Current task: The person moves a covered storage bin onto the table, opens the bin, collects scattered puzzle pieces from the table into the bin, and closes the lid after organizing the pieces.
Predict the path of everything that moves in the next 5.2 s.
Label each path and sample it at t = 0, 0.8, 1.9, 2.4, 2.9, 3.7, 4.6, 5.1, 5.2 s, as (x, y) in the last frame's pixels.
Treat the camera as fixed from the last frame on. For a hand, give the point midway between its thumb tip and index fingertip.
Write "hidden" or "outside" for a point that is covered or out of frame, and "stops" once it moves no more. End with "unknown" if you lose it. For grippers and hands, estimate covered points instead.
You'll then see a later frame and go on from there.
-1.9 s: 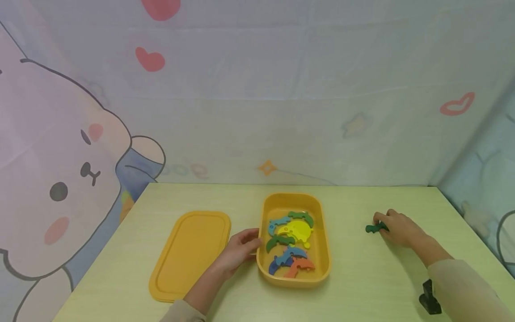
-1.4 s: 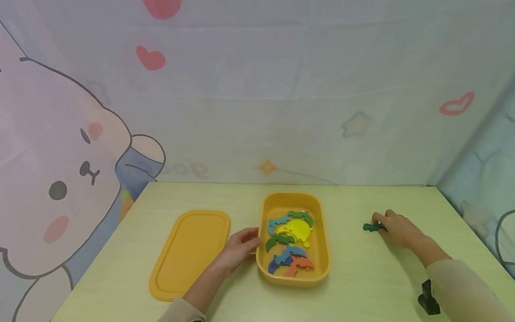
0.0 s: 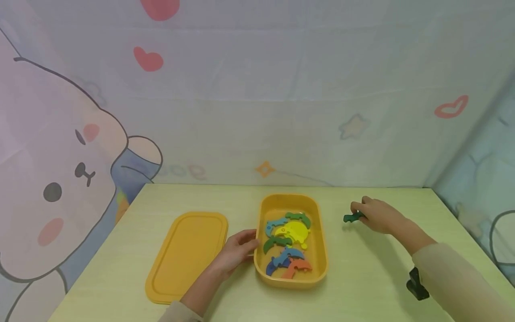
dark green puzzle piece: (353, 216) (333, 204) (303, 204) (293, 205) (289, 207) (292, 220) stops
left hand: (257, 230) (257, 230) (258, 230) (258, 230) (257, 230) (258, 230) (244, 228) (229, 226) (225, 226)
right hand: (349, 214) (329, 203) (301, 203) (292, 203) (289, 205) (283, 204) (275, 210) (256, 216) (252, 218)

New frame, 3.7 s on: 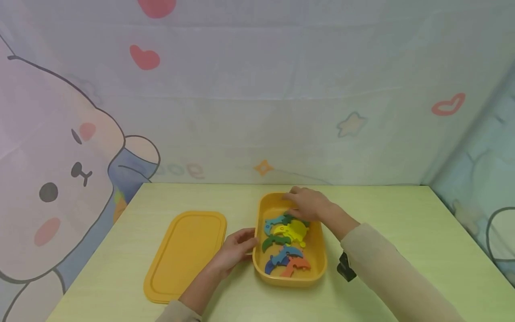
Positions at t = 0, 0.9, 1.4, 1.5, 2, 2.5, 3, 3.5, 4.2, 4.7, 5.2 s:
left hand: (256, 229) (242, 227) (227, 225) (224, 225) (203, 222) (183, 223) (168, 231) (164, 241) (166, 244) (162, 244) (158, 250)
right hand: (281, 203) (274, 208) (255, 215) (250, 217) (235, 223) (218, 231) (210, 241) (214, 250) (212, 249) (212, 246) (217, 245)

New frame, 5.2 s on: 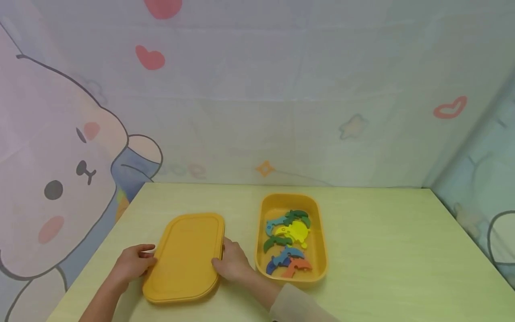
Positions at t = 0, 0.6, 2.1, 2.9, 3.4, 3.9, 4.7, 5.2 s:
yellow bin lid: (186, 256) (184, 249) (229, 226) (261, 224) (279, 226) (290, 229) (291, 233) (291, 235)
left hand: (160, 248) (159, 241) (199, 219) (229, 218) (246, 217) (255, 220) (257, 222) (256, 225)
right hand: (219, 244) (220, 238) (260, 216) (289, 216) (307, 218) (316, 223) (317, 227) (317, 229)

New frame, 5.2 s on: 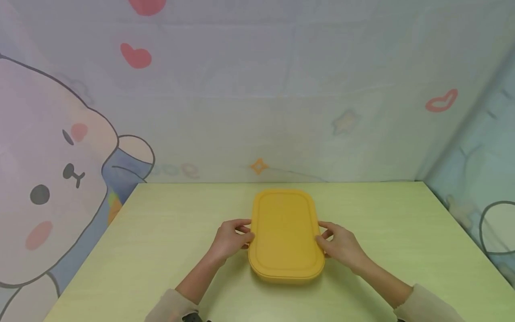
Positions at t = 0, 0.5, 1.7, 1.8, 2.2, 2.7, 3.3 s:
left hand: (251, 224) (253, 225) (258, 240) (258, 240) (256, 224) (257, 208) (258, 210)
right hand: (312, 226) (311, 225) (308, 238) (308, 236) (307, 219) (304, 206) (305, 205)

